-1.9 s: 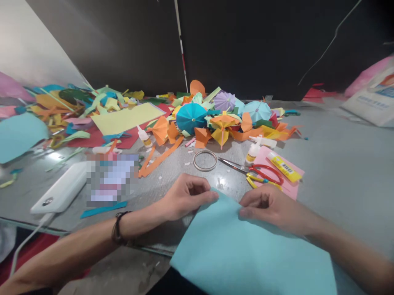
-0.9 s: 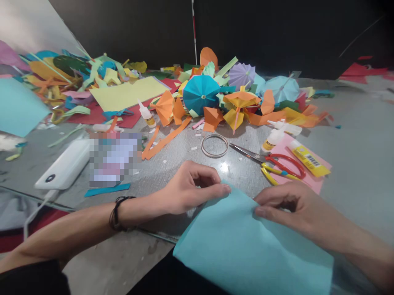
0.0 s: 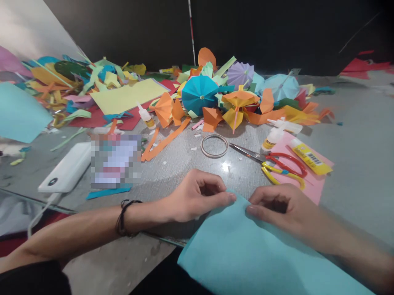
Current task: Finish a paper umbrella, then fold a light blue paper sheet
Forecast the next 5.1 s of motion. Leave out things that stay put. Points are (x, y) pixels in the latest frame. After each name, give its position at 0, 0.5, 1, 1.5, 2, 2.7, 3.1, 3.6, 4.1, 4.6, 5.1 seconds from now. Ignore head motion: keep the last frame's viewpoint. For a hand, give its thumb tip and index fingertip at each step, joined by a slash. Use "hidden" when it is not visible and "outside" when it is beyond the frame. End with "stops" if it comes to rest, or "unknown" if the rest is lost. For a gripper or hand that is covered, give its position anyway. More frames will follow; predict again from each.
light blue paper sheet: (259, 258) (261, 260) (263, 260) (262, 260) (260, 258) (247, 237) (232, 191) (239, 170) (239, 182) (240, 180) (240, 178)
left hand: (244, 205)/(220, 206) (242, 205)/(224, 203) (243, 205)/(224, 204) (243, 204)/(223, 203) (239, 201)/(222, 201) (221, 171)/(208, 176) (198, 139)/(185, 144) (196, 134)/(185, 136) (198, 135)/(186, 137) stops
right hand: (242, 214)/(250, 220) (242, 216)/(252, 223) (243, 217)/(254, 223) (243, 217)/(255, 224) (243, 216)/(253, 223) (252, 208)/(268, 216) (274, 175)/(277, 183) (285, 164)/(291, 177) (289, 163)/(294, 179) (291, 163)/(301, 184) (291, 162)/(302, 186)

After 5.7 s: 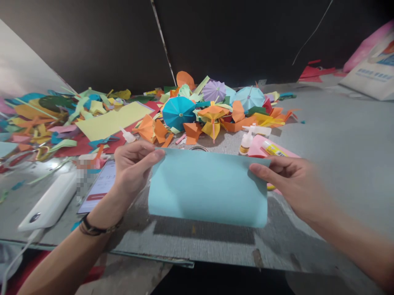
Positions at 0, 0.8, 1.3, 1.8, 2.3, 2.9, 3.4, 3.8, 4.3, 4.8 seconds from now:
light blue paper sheet: (207, 187) (205, 213) (201, 222) (200, 221) (203, 213) stops
left hand: (167, 152)/(158, 158) (168, 178)/(159, 187) (167, 197)/(154, 206) (164, 196)/(150, 204) (165, 189)/(157, 194) (167, 184)/(177, 180) (189, 179)/(207, 191) (193, 180)/(208, 193) (190, 180)/(210, 194) unknown
right hand: (248, 164)/(265, 184) (234, 176)/(255, 189) (225, 186)/(233, 195) (226, 185)/(234, 193) (227, 180)/(232, 186) (228, 180)/(232, 185) (228, 180)/(231, 180) (229, 180)/(228, 174) (228, 179)/(227, 169) (228, 180)/(228, 168)

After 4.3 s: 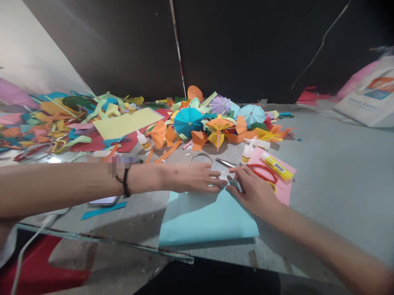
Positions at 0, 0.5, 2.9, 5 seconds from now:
right hand: (231, 184)/(230, 175) (231, 184)/(231, 173) outside/(161, 255) (249, 293)/(208, 270)

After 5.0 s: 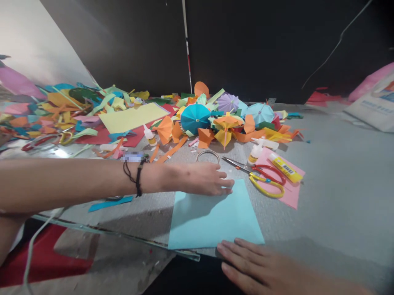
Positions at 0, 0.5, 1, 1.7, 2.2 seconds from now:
light blue paper sheet: (214, 214) (211, 211) (237, 259) (237, 200) (236, 203)
left hand: (217, 184)/(227, 195) (216, 182)/(237, 184) unknown
right hand: (259, 294)/(219, 270) (244, 255)/(228, 241) (276, 234)/(276, 243) (251, 174)/(250, 179) (250, 176)/(249, 180)

